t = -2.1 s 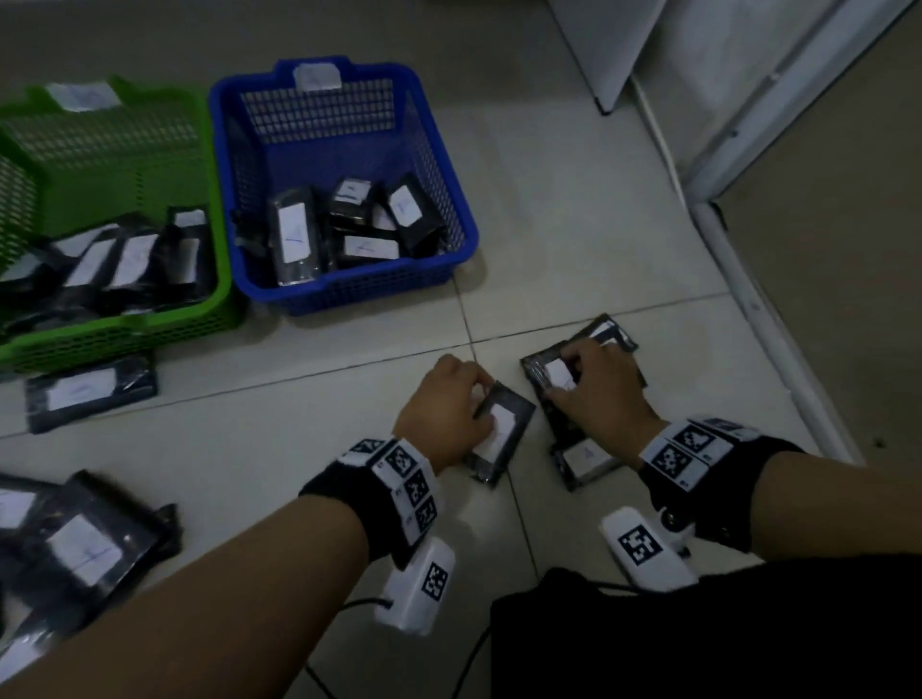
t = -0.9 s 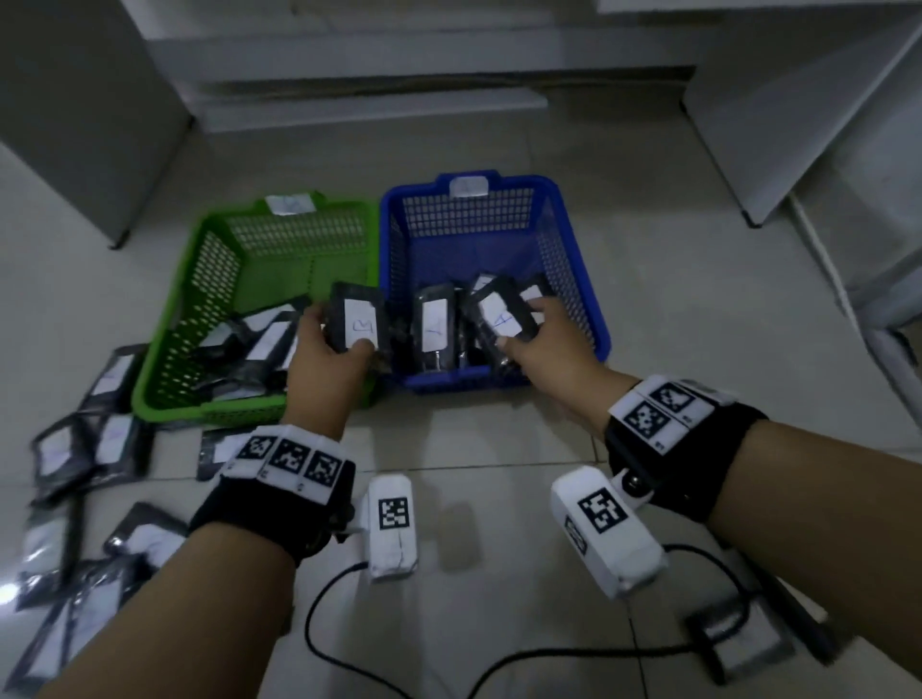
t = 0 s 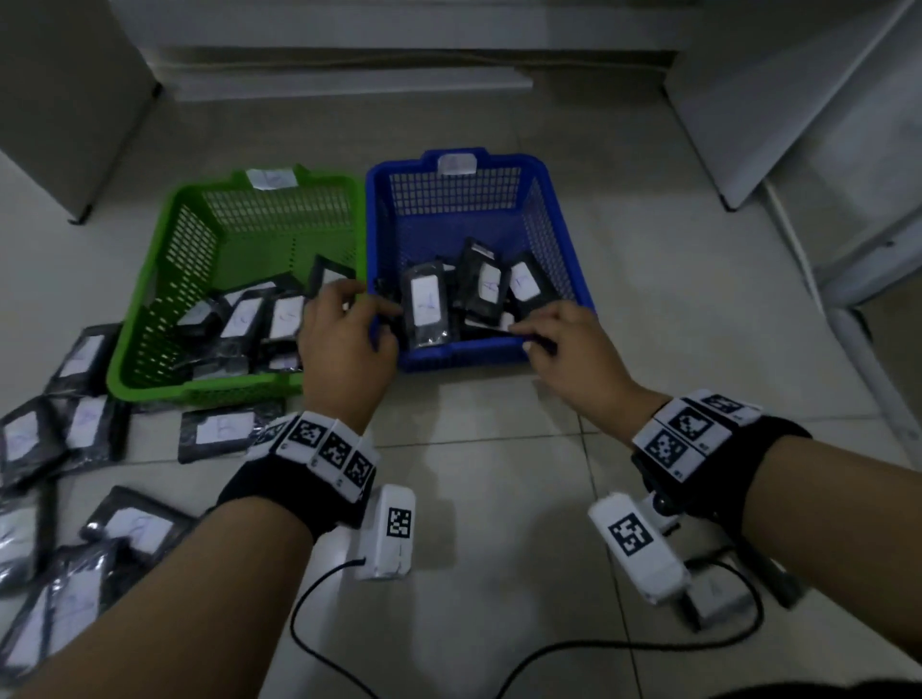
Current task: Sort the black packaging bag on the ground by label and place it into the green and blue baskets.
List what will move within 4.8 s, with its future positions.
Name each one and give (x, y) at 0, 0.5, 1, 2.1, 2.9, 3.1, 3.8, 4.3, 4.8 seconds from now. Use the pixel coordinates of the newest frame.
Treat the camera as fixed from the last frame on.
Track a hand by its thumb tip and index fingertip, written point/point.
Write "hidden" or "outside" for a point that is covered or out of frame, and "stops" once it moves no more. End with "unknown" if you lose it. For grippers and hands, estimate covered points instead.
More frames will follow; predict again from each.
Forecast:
black bag labelled A: (716, 594) (716, 594) (703, 551) (210, 314) (472, 286) stops
black bag labelled B: hidden (773, 532) (750, 521) (279, 316) (279, 318) (279, 318) (279, 318) (279, 318) hidden
black bag labelled B: hidden (749, 473) (749, 473) hidden hidden hidden (739, 476) (662, 398) (430, 301)
black bag labelled A: hidden (712, 466) (712, 466) hidden hidden hidden (711, 444) (616, 358) (327, 264)
left hand: (382, 333)/(389, 317) (697, 542)/(682, 496) (691, 577)/(672, 547) (215, 337)/(202, 316) (468, 315)/(461, 282) (501, 321)/(500, 294) (698, 481)/(686, 441) (603, 375)/(592, 375) (318, 294)/(321, 291)
right hand: (529, 348)/(514, 333) (754, 550)/(781, 513) (740, 540)/(756, 541) (315, 318)/(303, 294) (555, 394)/(551, 327) (607, 410)/(598, 346) (722, 509)/(743, 483) (652, 407)/(649, 393) (437, 324)/(435, 295)

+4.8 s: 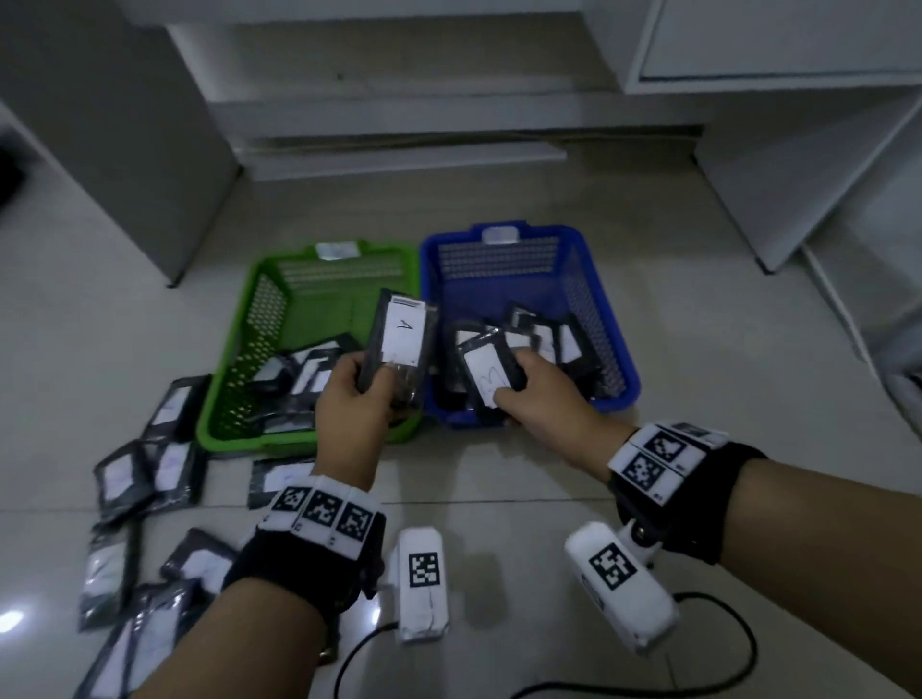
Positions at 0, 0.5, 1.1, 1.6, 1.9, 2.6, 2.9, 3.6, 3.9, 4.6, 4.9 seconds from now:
black bag labelled B: (490, 372) (344, 363) stops
black bag labelled A: (402, 339) (283, 350) (428, 339) (464, 344) stops
black bag labelled B: (284, 478) (284, 478) (284, 478) (284, 478) (284, 478) (284, 478) (276, 496) (263, 349) (282, 388) (280, 399) (280, 399)
black bag labelled B: (206, 565) (206, 565) (206, 565) (206, 565) (206, 565) (206, 565) (220, 568) (183, 397) (234, 391) stops
left hand: (394, 366)/(396, 363) (269, 377)/(273, 373) (410, 357)/(400, 333) (440, 387)/(443, 366) (334, 422)/(346, 415) (201, 594)/(228, 535) (204, 591)/(217, 532) (162, 430)/(170, 400) (244, 412)/(241, 399) (111, 492)/(77, 493) (142, 490)/(133, 490)
right hand: (497, 393)/(494, 365) (353, 367)/(367, 352) (476, 414)/(482, 401) (500, 435)/(488, 421) (432, 455)/(411, 445) (314, 511)/(292, 476) (292, 528)/(286, 482) (266, 363)/(264, 338) (301, 401)/(295, 381) (161, 505)/(157, 479) (163, 492)/(158, 480)

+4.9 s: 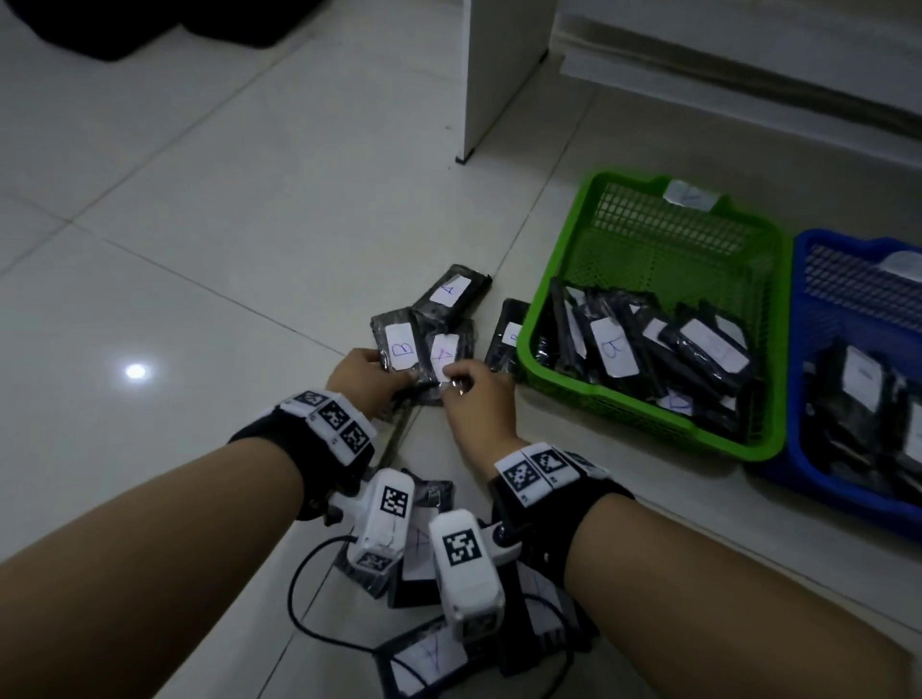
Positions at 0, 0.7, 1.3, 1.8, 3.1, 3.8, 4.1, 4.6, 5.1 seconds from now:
black bag labelled B: (401, 346) (443, 305) (702, 272) (707, 298) (692, 290) stops
black bag labelled A: (445, 356) (490, 353) (860, 295) (836, 331) (834, 351) hidden hidden hidden hidden
black bag labelled A: (381, 427) (381, 427) (381, 427) hidden (387, 425) (636, 268) (791, 309) (814, 326) (812, 318)
black bag labelled A: (421, 545) (421, 545) hidden hidden (438, 512) (773, 307) outside (905, 351) (879, 339)
left hand: (422, 373)/(403, 365) (424, 326)/(432, 332) (720, 282)/(688, 270) (713, 301)/(705, 299) (384, 456)/(369, 443) (660, 293)/(637, 267) (807, 313)/(802, 301) (828, 353)/(827, 330) (503, 424)/(527, 380)
right hand: (447, 387)/(442, 371) (536, 359)/(503, 348) (898, 310)/(889, 295) (850, 348)/(829, 330) (430, 499)/(451, 467) (835, 290)/(837, 281) outside outside/(902, 387) (683, 439)/(673, 380)

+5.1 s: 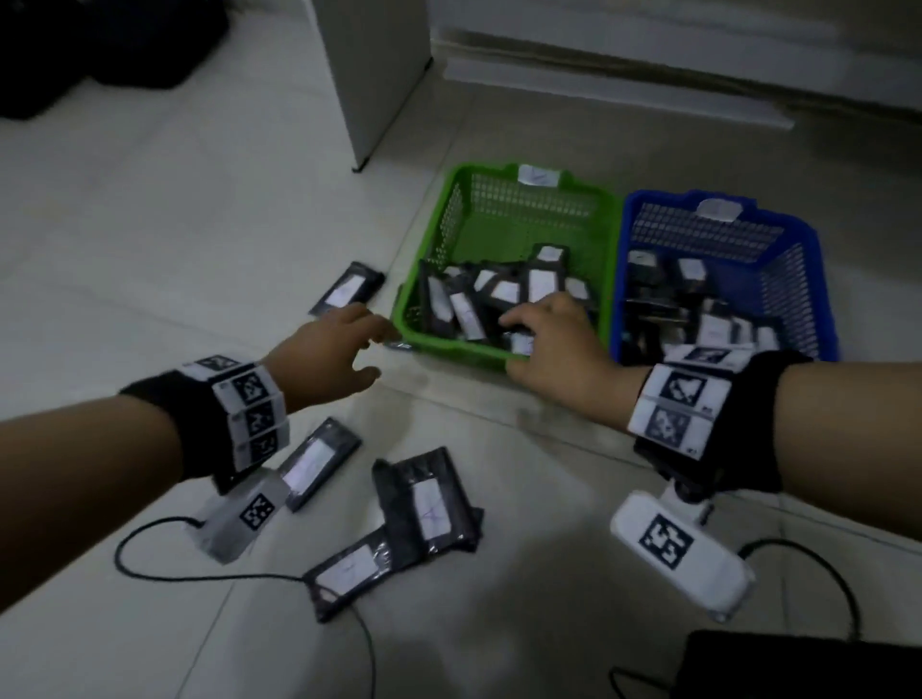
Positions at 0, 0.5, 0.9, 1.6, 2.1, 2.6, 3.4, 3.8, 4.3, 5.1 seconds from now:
black bag labelled B: (313, 463) (327, 453) (323, 398) (468, 220) (551, 244) (567, 240) stops
large black bag labelled A: (426, 506) (425, 513) (400, 445) (528, 275) (695, 230) (723, 273) stops
black bag labelled A: (350, 572) (350, 572) (350, 572) (350, 572) (350, 572) (350, 572) (350, 572) (352, 575) (358, 547) (366, 344)
black bag labelled B: hidden hidden (446, 519) (446, 519) (446, 519) (446, 519) (446, 519) (437, 519) (436, 509) (427, 335)
left hand: (379, 376)/(397, 340) (321, 487)/(309, 438) (309, 406)/(315, 399) (448, 225)/(444, 197) (556, 247)/(556, 241) (639, 280)/(630, 255) (437, 353)/(451, 347) (380, 579)/(359, 520) (368, 553)/(350, 524) (358, 357)/(355, 335)
right hand: (507, 365)/(504, 323) (389, 529)/(396, 463) (395, 406)/(401, 406) (566, 241)/(560, 239) (746, 249)/(745, 220) (765, 277)/(756, 265) (541, 340)/(524, 329) (441, 522)/(423, 480) (465, 522)/(449, 488) (453, 350)/(444, 348)

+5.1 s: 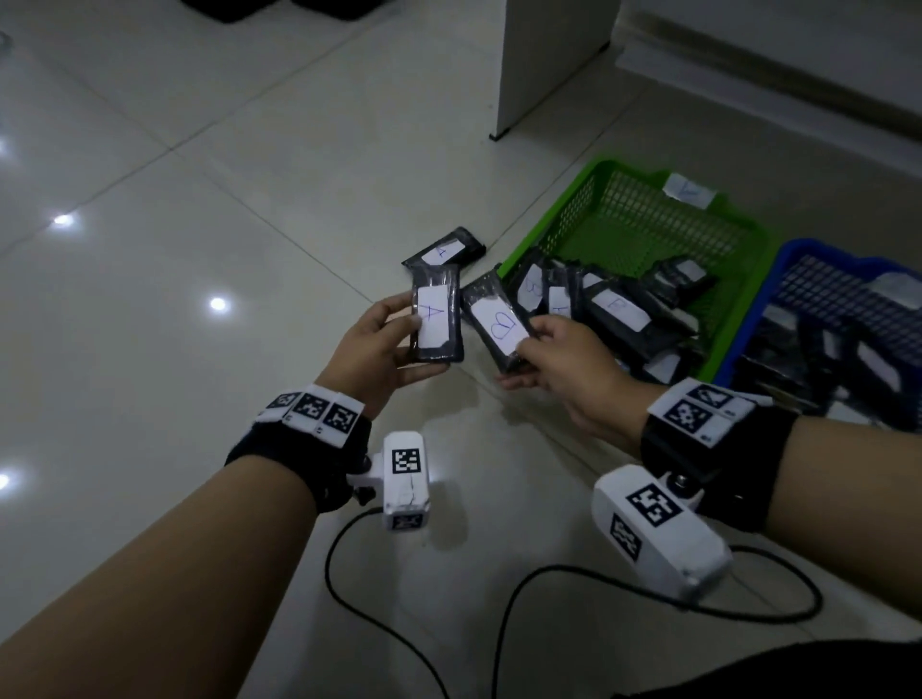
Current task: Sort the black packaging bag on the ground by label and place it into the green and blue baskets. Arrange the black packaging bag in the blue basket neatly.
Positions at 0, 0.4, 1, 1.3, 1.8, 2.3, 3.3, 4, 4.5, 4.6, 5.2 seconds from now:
black bag labelled A: (435, 313) (556, 255) (734, 286) (792, 330) (777, 329) (777, 329) (777, 329) (777, 329) (777, 329) hidden hidden
black bag labelled B: (498, 323) (633, 259) (637, 267) (639, 270) (639, 270) (639, 270) hidden hidden hidden hidden hidden
black bag labelled A: (445, 251) (445, 251) (445, 251) (445, 251) (445, 254) (444, 258) (423, 215) (571, 192) (769, 251) (821, 296) (782, 335)
black bag labelled B: (476, 303) (476, 303) (476, 303) (476, 303) (476, 303) (476, 303) (462, 256) (623, 245) hidden hidden hidden
left hand: (423, 322)/(428, 300) (544, 281)/(535, 246) (721, 302)/(709, 275) (777, 350)/(769, 325) (576, 230)/(583, 229) (437, 249)/(435, 225) (407, 217)/(413, 213) (551, 199)/(562, 190) (740, 249)/(754, 237) (814, 300)/(815, 291) (752, 349)/(767, 321)
right hand: (520, 346)/(511, 342) (659, 285)/(654, 274) (794, 344)/(773, 335) (790, 391)/(789, 386) (644, 315)/(649, 297) (477, 243)/(480, 231) (469, 240)/(472, 236) (640, 251)/(653, 239) (814, 357)/(802, 364) (849, 413)/(829, 412) (901, 504)/(898, 456)

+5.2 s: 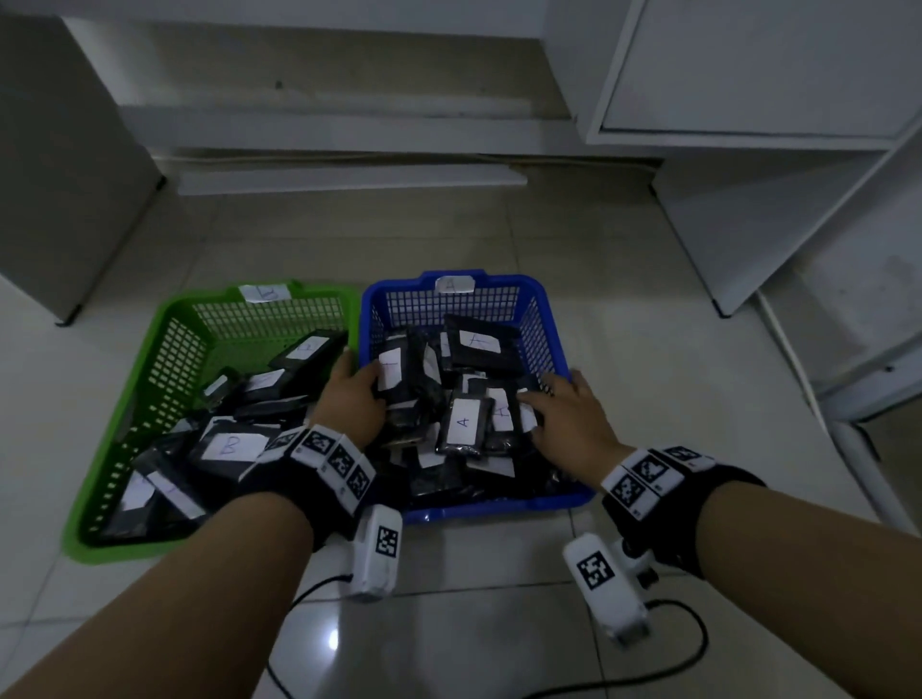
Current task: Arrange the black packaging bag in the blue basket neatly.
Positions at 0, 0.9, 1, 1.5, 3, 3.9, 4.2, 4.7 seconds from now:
large black bag labelled A: (480, 343) (482, 399) (479, 399) (491, 366) (466, 393) hidden hidden hidden
left hand: (374, 396)/(378, 363) (377, 428)/(375, 404) (409, 408)/(420, 389) (466, 419)/(475, 404) (433, 415)/(429, 392) (437, 416)/(443, 393) (438, 416)/(443, 391) (426, 408)/(407, 367)
right hand: (536, 436)/(519, 401) (500, 428)/(500, 378) (494, 444)/(481, 369) (485, 397)/(482, 341) (476, 409)/(490, 404) (521, 365)/(510, 348) (499, 395)/(484, 368) (430, 409)/(429, 383)

